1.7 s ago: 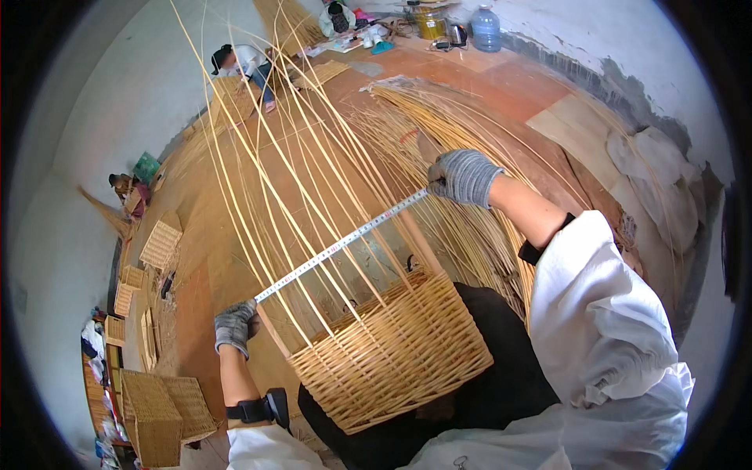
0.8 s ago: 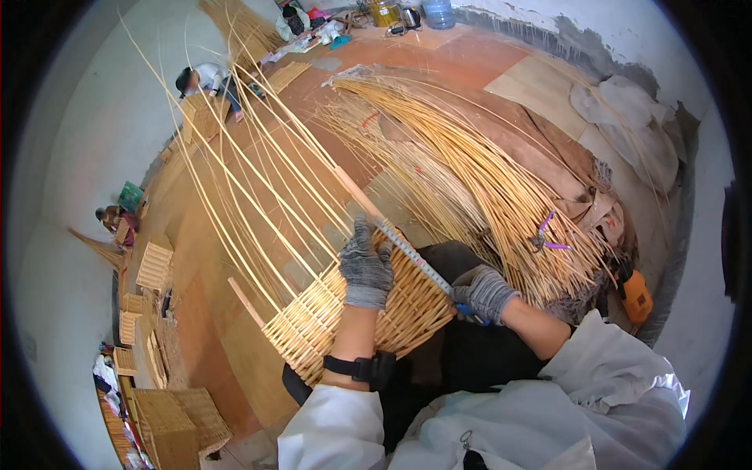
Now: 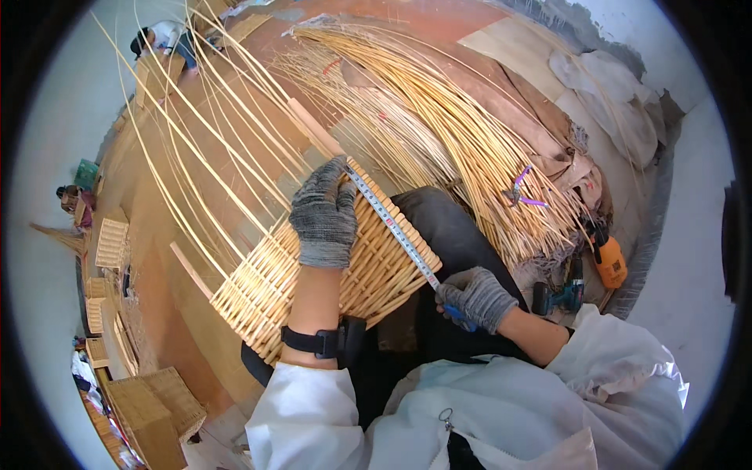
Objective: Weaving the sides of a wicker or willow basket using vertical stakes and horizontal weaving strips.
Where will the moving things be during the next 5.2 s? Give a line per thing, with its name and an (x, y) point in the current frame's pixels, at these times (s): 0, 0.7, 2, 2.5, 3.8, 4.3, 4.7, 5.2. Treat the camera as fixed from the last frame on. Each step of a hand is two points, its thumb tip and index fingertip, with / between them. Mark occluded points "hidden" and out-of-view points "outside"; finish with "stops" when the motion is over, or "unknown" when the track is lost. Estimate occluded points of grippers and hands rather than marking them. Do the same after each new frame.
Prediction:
unfinished wicker basket with upright stakes: (323, 258) (321, 261) (312, 262) (312, 267) (310, 284) (318, 276) stops
blue tape measure: (456, 314) (438, 325) (429, 268) (422, 270) (424, 265) (434, 258) stops
left hand: (346, 187)/(339, 164) (350, 186)/(344, 164) (354, 199)/(333, 167) (330, 217)/(284, 192) (244, 311)/(233, 304) (240, 310)/(234, 301) (236, 315)/(235, 306) (241, 315)/(241, 308)
right hand: (438, 285)/(438, 296) (438, 305)/(445, 300) (404, 227)/(412, 232) (403, 233)/(414, 233) (404, 232)/(410, 232) (419, 226)/(427, 227) stops

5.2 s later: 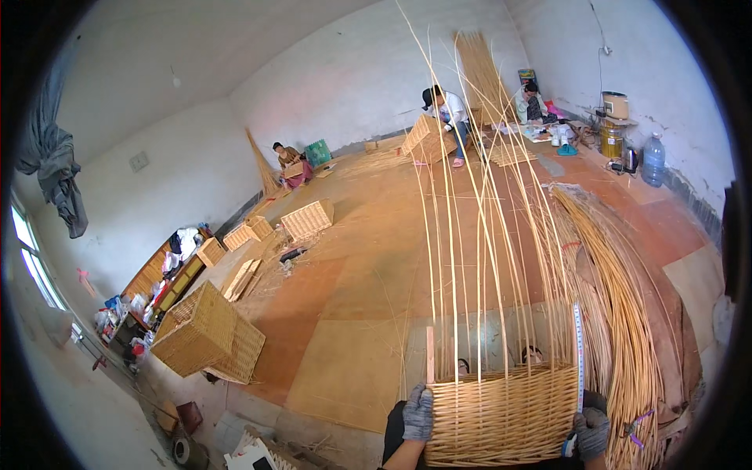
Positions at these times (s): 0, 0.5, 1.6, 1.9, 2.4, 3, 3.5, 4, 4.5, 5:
unfinished wicker basket with upright stakes: (502, 411) (504, 412) (509, 363) (507, 358) (512, 361) (507, 358) (511, 360) (510, 359) (512, 361) (518, 369)
blue tape measure: (570, 445) (570, 444) (624, 427) (602, 417) (597, 401) (593, 400) (592, 399) (593, 401) (596, 400) (611, 395)
left hand: (427, 395)/(424, 388) (427, 394)/(425, 387) (356, 438)/(377, 421) (386, 436)/(398, 418) (418, 405)/(416, 390) (418, 399)/(414, 380) (403, 404)/(409, 384) (406, 397)/(407, 377) (408, 398)/(408, 379) (407, 397)/(416, 373)
right hand: (580, 418)/(581, 426) (580, 418)/(581, 427) (655, 395)/(644, 362) (621, 393)/(617, 372) (619, 379)/(620, 351) (617, 374)/(621, 345) (614, 379)/(623, 343) (613, 381)/(624, 343) (616, 378)/(624, 343) (636, 368)/(633, 345)

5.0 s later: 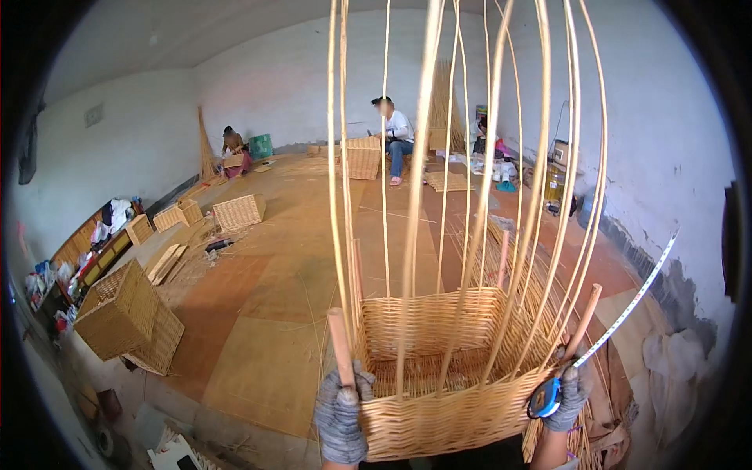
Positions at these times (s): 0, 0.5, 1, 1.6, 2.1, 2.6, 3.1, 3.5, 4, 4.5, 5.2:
unfinished wicker basket with upright stakes: (447, 376) (430, 416) (425, 417) (431, 413) (428, 417) (422, 418) (428, 419) (428, 419) (428, 419) (438, 415) (427, 422)
blue tape measure: (544, 398) (500, 423) (563, 418) hidden hidden hidden hidden hidden hidden hidden hidden
left hand: (346, 392)/(350, 370) (354, 389)/(356, 387) (382, 394)/(356, 375) (451, 445)/(430, 416) outside/(484, 457) outside/(485, 456) outside outside outside (441, 376)/(437, 354) (411, 282)/(419, 296)
right hand: (568, 374)/(563, 356) (511, 400)/(507, 398) (578, 404)/(569, 403) outside outside (511, 426)/(518, 422) (568, 467)/(574, 461) (564, 468)/(565, 466) outside (483, 331)/(475, 322) (435, 323)/(438, 323)

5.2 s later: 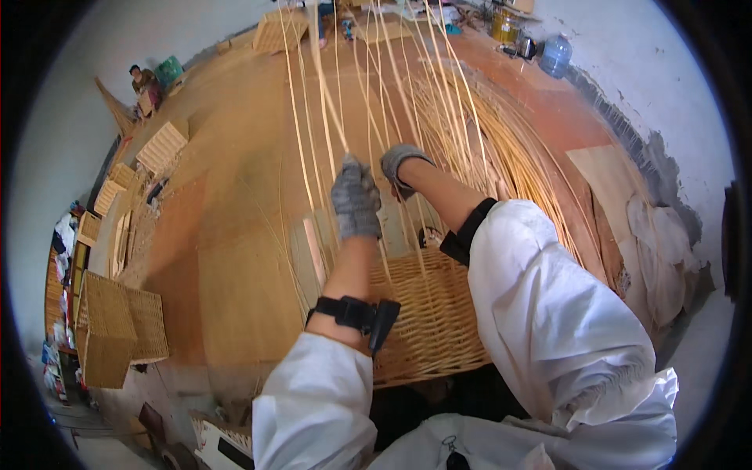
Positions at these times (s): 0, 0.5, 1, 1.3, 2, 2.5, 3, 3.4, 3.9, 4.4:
unfinished wicker basket with upright stakes: (417, 317) (420, 320) (427, 316) (431, 321) (424, 310) (411, 298) (391, 299) (381, 301) (362, 313) (365, 314)
left hand: (347, 153)/(363, 169) (332, 306)/(313, 287) (323, 305)/(311, 284) (348, 307)/(328, 283) (334, 282)/(340, 284) (290, 299)/(308, 295) (325, 325)/(318, 314) (308, 324)/(293, 315) (320, 335)/(296, 321) (325, 335)/(302, 321)
right hand: (395, 196)/(401, 196) (382, 216)/(390, 182) (385, 257)/(390, 223) (354, 262)/(364, 224) (491, 255)/(489, 255) (507, 244)/(501, 238) (484, 291)/(500, 265) (499, 330)/(505, 305) (515, 357)/(523, 359) (521, 345)/(523, 342)

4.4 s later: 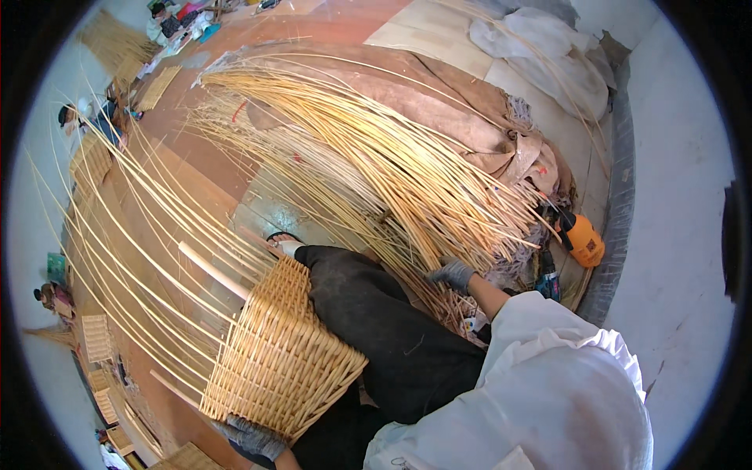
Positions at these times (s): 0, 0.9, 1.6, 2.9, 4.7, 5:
unfinished wicker basket with upright stakes: (280, 355) (283, 354) (286, 354) (278, 343) (270, 342) (270, 342)
small bunch of willow rods: hidden (393, 248) (410, 203) (298, 190) (356, 226) (362, 214)
left hand: (227, 421)/(214, 418) (229, 419)/(214, 418) (230, 419)/(215, 418) (238, 405)/(220, 412) (387, 322)/(395, 318) (423, 348)/(422, 350)
right hand: (429, 278)/(434, 269) (404, 279)/(401, 277) (430, 240)/(431, 233) (368, 221)/(362, 228) (375, 280)/(359, 270) (383, 278)/(368, 264)

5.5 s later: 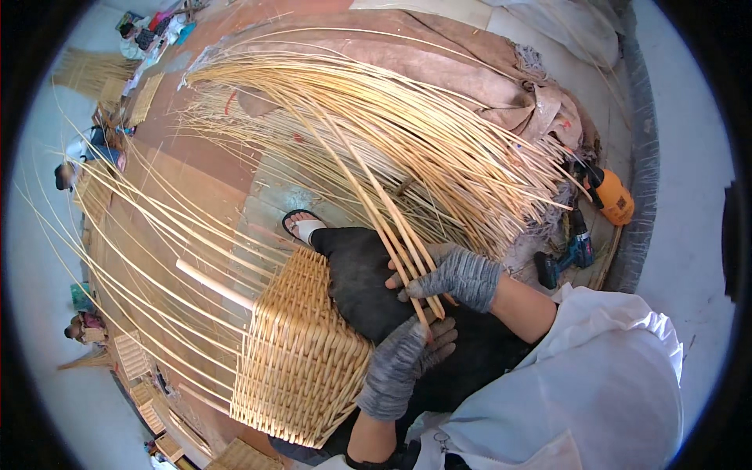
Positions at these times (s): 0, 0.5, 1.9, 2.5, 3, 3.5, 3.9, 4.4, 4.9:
small bunch of willow rods: (374, 202) (286, 253) (292, 198) (285, 210) (277, 194) (275, 182) (285, 180) (294, 170) (292, 170)
small bunch of willow rods: hidden hidden hidden hidden (382, 69) (380, 93) (372, 88) (385, 72) outside
left hand: (434, 333)/(438, 314) (328, 328)/(357, 303) (348, 323)/(376, 324) (370, 314)/(383, 317) (381, 298)/(391, 304) (382, 287)/(392, 292) (386, 292)/(396, 296) (390, 292)/(399, 294) (395, 299)/(399, 296)
right hand: (406, 297)/(391, 273) (397, 430)/(385, 400) (424, 356)/(416, 366) (477, 138)/(480, 128) (461, 80)/(461, 78) (442, 119)/(444, 105) (440, 128)/(444, 109) (463, 100)/(472, 88) (553, 71)/(562, 62)

